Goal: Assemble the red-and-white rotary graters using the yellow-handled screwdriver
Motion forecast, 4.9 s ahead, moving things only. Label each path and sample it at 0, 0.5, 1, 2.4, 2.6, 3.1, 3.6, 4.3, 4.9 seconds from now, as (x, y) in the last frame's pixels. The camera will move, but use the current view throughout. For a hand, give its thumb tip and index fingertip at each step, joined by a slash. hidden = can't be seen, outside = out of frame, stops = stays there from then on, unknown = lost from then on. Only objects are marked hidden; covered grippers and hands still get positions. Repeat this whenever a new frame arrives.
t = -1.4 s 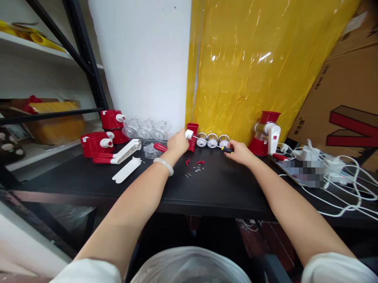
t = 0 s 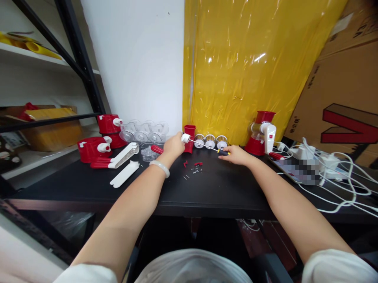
right hand: (219, 158)/(223, 158) (219, 160)/(224, 162) (220, 154)/(223, 153) (220, 158)/(224, 158) (219, 159)/(225, 160) (219, 159)/(226, 162) (220, 150)/(224, 147) (217, 156)/(224, 158) (217, 156)/(223, 160)

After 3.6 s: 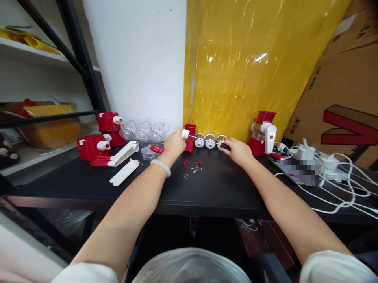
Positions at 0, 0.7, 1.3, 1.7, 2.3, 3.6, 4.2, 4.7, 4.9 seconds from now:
white crank with red grip: (183, 135) (183, 136) (183, 135) (183, 134) (179, 128) (180, 130) (181, 132) stops
left hand: (182, 140)/(182, 135) (184, 139)/(183, 136) (184, 139)/(183, 135) (184, 137)/(183, 134) (186, 130)/(183, 125) (185, 132)/(184, 128) (185, 134)/(183, 130) stops
right hand: (220, 149)/(224, 147) (217, 155)/(223, 157) (217, 155)/(223, 159) (217, 154)/(222, 159) (220, 147)/(224, 149) (221, 148)/(223, 149) (222, 148)/(224, 146) (224, 146)/(226, 144) (223, 146)/(225, 142)

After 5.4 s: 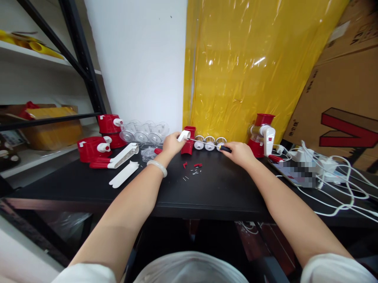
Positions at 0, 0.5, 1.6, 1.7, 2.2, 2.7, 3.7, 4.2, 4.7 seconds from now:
yellow-and-black screwdriver: (216, 147) (217, 149) (217, 152) (217, 153) (217, 149) (217, 157) (218, 160) (223, 159) (224, 160)
white crank with red grip: (181, 138) (182, 137) (183, 138) (183, 138) (178, 135) (173, 155) (171, 160) stops
left hand: (186, 140)/(184, 138) (185, 140)/(184, 138) (185, 141)/(185, 138) (185, 141)/(185, 138) (181, 138)/(178, 135) (178, 147)/(175, 144) (179, 154)/(175, 150) (174, 155)/(172, 151) (178, 144)/(172, 142)
right hand: (222, 151)/(223, 149) (219, 155)/(221, 155) (218, 157)/(220, 161) (219, 157)/(220, 161) (219, 156)/(224, 158) (219, 163)/(223, 162) (222, 164)/(223, 162) (229, 163)/(227, 160) (232, 164)/(228, 161)

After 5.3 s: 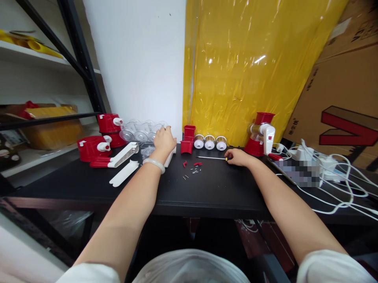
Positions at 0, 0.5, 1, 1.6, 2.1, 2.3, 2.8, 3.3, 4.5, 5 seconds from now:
yellow-and-black screwdriver: (223, 159) (222, 159) (222, 159) (222, 158) (223, 160) (226, 159) (232, 159) (244, 160) stops
clear plastic grater housing: (157, 128) (157, 128) (159, 130) (162, 128) (169, 114) (186, 120) (202, 137) (203, 144) stops
left hand: (175, 138)/(170, 128) (162, 135)/(157, 122) (160, 133)/(158, 129) (160, 130)/(162, 129) (168, 122)/(165, 119) (180, 124)/(177, 122) (199, 137)/(195, 134) (202, 143)/(199, 138) (206, 147)/(197, 127) (164, 139)/(160, 136)
right hand: (229, 162)/(225, 158) (224, 162)/(223, 158) (223, 162)/(223, 158) (222, 163)/(223, 158) (226, 163)/(226, 161) (231, 162)/(230, 161) (237, 162)/(235, 160) (224, 154)/(221, 148) (211, 156)/(212, 138) (211, 157)/(213, 139)

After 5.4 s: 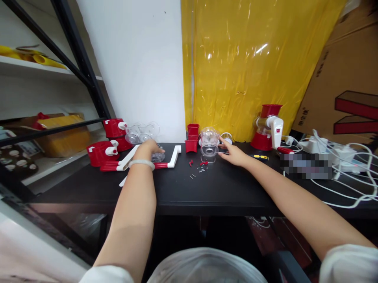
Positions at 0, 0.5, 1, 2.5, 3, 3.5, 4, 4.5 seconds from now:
yellow-and-black screwdriver: (252, 156) (252, 156) (252, 156) (252, 156) (252, 156) (252, 156) (252, 156) (243, 153)
small clear plastic cap: hidden hidden (198, 125) (209, 130) (209, 130) (209, 129) (210, 129) hidden
left hand: (165, 153)/(160, 148) (164, 149)/(156, 143) (194, 118)/(194, 112) (206, 133)/(206, 130) (205, 133)/(207, 132) (206, 133)/(207, 130) (204, 129)/(204, 126) (203, 157)/(199, 157)
right hand: (219, 154)/(219, 136) (220, 154)/(219, 137) (225, 131)/(224, 122) (214, 132)/(210, 130) (214, 132)/(210, 131) (215, 130)/(209, 128) (218, 126)/(216, 125) (244, 157)/(247, 152)

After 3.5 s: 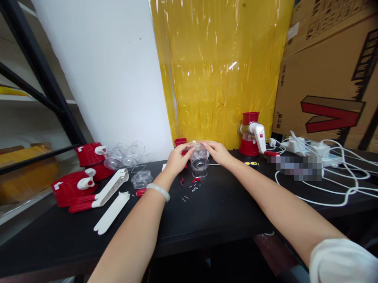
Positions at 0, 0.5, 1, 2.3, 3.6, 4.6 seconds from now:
yellow-and-black screwdriver: (244, 163) (244, 163) (235, 164) (238, 156) (218, 152) (218, 152)
small metal screw: hidden hidden hidden (196, 180) (181, 153) (181, 154)
left hand: (194, 149)/(194, 146) (192, 145)/(191, 141) (195, 175)/(191, 175) (197, 178)/(196, 177) (181, 151)/(181, 155) (181, 151)/(181, 155)
right hand: (203, 145)/(197, 143) (206, 140)/(203, 139) (236, 167)/(238, 162) (241, 158)/(242, 155) (225, 152)/(223, 148) (225, 152)/(223, 148)

